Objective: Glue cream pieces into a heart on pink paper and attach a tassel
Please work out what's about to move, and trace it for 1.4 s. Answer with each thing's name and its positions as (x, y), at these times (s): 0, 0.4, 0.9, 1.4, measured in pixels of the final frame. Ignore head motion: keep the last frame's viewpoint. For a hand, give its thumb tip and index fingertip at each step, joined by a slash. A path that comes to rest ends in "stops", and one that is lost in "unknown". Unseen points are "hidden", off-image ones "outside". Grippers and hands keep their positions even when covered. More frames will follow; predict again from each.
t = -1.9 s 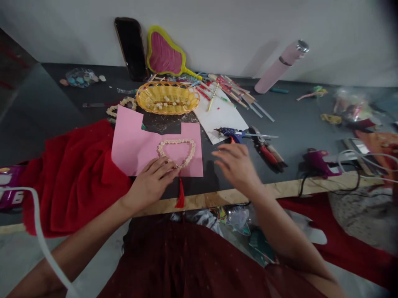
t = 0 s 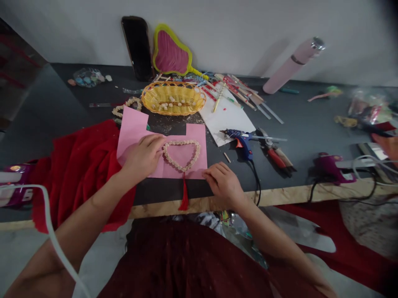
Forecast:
left hand: (159, 150)/(168, 139) (177, 144)/(179, 141) (179, 142)/(180, 140) (175, 146)/(176, 137)
right hand: (204, 174)/(203, 177) (200, 175)/(195, 171) (203, 177)/(198, 173) (198, 177)/(191, 170)

